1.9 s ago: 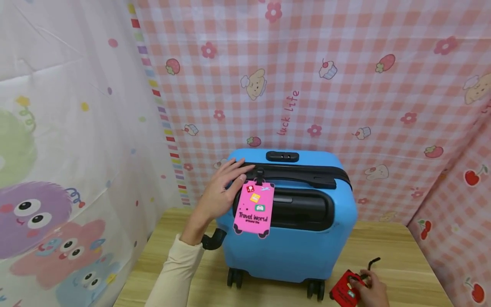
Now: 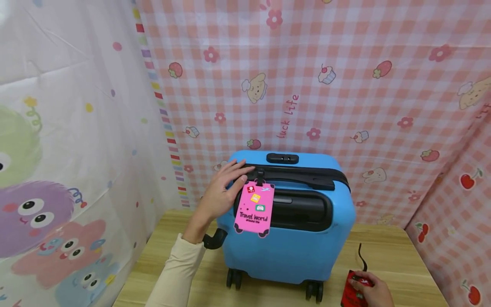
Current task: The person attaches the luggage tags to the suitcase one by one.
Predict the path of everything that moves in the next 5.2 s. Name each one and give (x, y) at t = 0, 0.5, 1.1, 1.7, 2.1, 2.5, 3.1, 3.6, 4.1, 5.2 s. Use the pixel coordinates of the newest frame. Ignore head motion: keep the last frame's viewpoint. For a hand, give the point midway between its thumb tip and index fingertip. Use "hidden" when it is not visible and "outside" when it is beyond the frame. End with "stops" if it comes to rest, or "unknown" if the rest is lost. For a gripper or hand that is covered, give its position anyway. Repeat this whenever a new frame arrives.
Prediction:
red luggage tag: (354, 292) (353, 290) (359, 278) (362, 263) (367, 251) (376, 241) (372, 229) (360, 224) (345, 231) (332, 240)
right hand: (345, 270) (350, 271) (356, 255) (357, 237) (363, 224) (370, 213) (367, 201) (357, 195) (341, 199) (323, 204)

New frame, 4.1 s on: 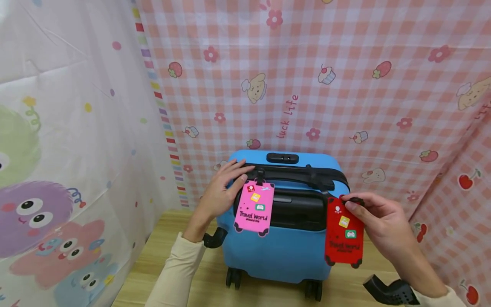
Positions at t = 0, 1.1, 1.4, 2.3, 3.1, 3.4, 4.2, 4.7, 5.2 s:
red luggage tag: (344, 231) (332, 240) (321, 235) (304, 215) (302, 217) (301, 217) (300, 217) (299, 214) (298, 214)
right hand: (341, 199) (323, 204) (316, 200) (300, 184) (300, 185) (300, 186) (299, 186) (296, 186) (293, 185)

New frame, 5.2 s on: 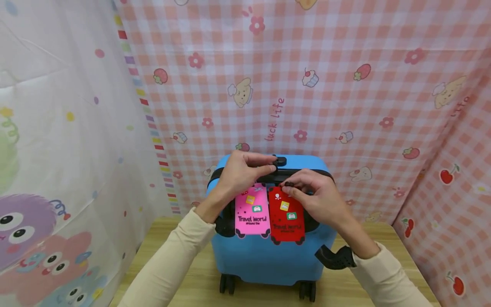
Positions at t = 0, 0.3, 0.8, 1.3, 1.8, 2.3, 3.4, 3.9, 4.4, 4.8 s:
left hand: (274, 163) (276, 165) (277, 161) (280, 169) (277, 163) (278, 164) (278, 172) (279, 174) stops
right hand: (280, 186) (280, 186) (277, 187) (277, 187) (278, 186) (277, 186) (285, 177) stops

